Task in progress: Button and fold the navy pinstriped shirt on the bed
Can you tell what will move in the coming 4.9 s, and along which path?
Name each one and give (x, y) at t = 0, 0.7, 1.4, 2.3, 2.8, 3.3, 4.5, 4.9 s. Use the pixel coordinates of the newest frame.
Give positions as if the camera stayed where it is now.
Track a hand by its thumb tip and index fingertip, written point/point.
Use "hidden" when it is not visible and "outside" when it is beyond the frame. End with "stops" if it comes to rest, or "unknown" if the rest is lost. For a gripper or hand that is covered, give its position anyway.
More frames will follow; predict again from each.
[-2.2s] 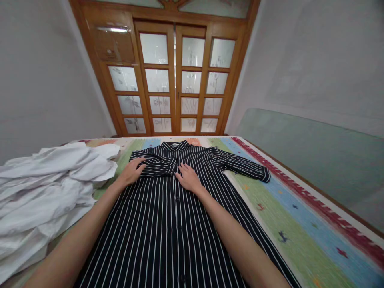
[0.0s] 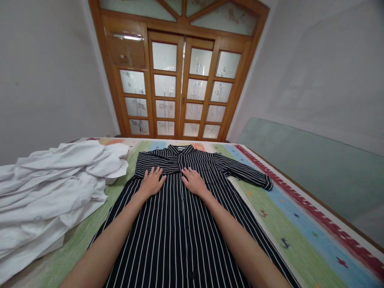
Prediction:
left hand: (164, 176)/(162, 170) (162, 178)/(165, 173) (153, 177)/(150, 172) (153, 177)/(149, 173) (152, 177)/(151, 175) stops
right hand: (182, 177)/(181, 170) (185, 177)/(189, 169) (196, 173)/(199, 168) (231, 178)/(237, 174) (243, 167)/(255, 164) (228, 157)/(237, 151) (192, 172)/(191, 172) (190, 166)/(190, 162)

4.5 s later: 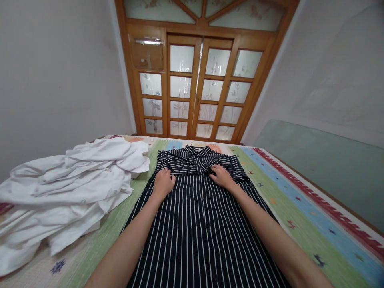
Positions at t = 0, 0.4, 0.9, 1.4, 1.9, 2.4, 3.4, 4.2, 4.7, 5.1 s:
left hand: (172, 175)/(171, 173) (172, 175)/(172, 173) (172, 175)/(171, 173) (173, 172)/(171, 172) (172, 174)/(170, 171) (172, 174)/(171, 171) (172, 173)/(167, 169) stops
right hand: (210, 173)/(209, 172) (208, 167)/(207, 162) (207, 169)/(206, 166) (222, 166)/(223, 162) (227, 165)/(229, 161) (199, 176)/(199, 161) (206, 161)/(205, 162) (200, 170)/(201, 163) (201, 165)/(203, 161) (208, 169)/(214, 162)

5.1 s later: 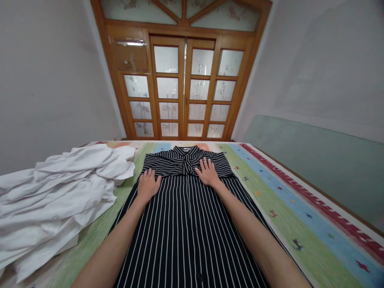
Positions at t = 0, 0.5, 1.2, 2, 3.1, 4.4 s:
navy pinstriped shirt: (190, 210) (189, 210) (187, 202) (188, 202) (189, 202) (189, 206)
left hand: (159, 176)/(153, 171) (159, 177)/(153, 171) (162, 166)/(156, 161) (159, 160)/(155, 157) (163, 162)/(156, 157) (162, 166)/(154, 161)
right hand: (195, 168)/(201, 161) (211, 168)/(214, 164) (212, 159)/(214, 164) (210, 160)/(219, 157) (209, 160)/(217, 155) (204, 164)/(211, 159)

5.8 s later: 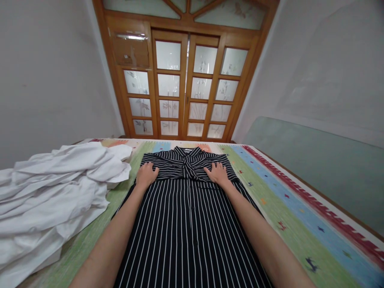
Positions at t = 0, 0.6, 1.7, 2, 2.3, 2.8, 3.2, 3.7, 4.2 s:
navy pinstriped shirt: (191, 211) (191, 210) (191, 215) (191, 223) (190, 229) (191, 236) (193, 246) (191, 234) (192, 234)
left hand: (156, 167)/(154, 166) (156, 167)/(154, 166) (156, 167)/(154, 166) (160, 172)/(157, 168) (184, 216)/(184, 198) (162, 268)/(168, 230) outside/(152, 253) (166, 211)/(161, 193) (156, 225)/(152, 200)
right hand: (205, 168)/(210, 163) (200, 167)/(202, 161) (201, 197)/(199, 182) (205, 229)/(198, 203) (210, 262)/(198, 221) unknown

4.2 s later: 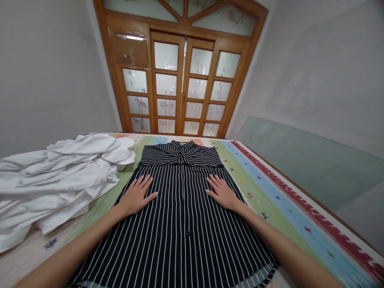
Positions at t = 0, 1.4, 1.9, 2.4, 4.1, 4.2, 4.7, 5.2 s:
left hand: (156, 194)/(153, 179) (120, 191)/(119, 188) (134, 181)/(129, 176) unknown
right hand: (206, 191)/(206, 179) (242, 198)/(240, 191) (232, 185)/(233, 181) (226, 178)/(226, 178) (230, 181)/(228, 179) (230, 183)/(228, 179) (234, 184)/(232, 178) (237, 181)/(236, 180)

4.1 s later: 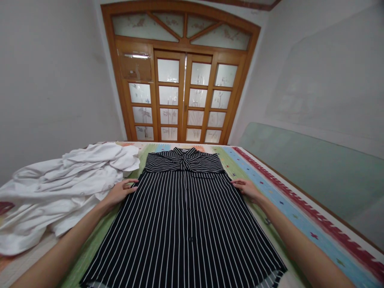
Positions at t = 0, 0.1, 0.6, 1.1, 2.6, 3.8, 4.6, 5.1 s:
navy pinstriped shirt: (187, 208) (186, 208) (187, 207) (187, 208) (187, 213) (186, 215) (187, 216) (185, 209)
right hand: (232, 186)/(230, 184) (232, 188)/(230, 185) (236, 189)/(233, 183) (238, 185)/(238, 185) (237, 183)/(236, 184) (240, 194)/(245, 192) (241, 196)/(241, 189) (240, 184)/(238, 181)

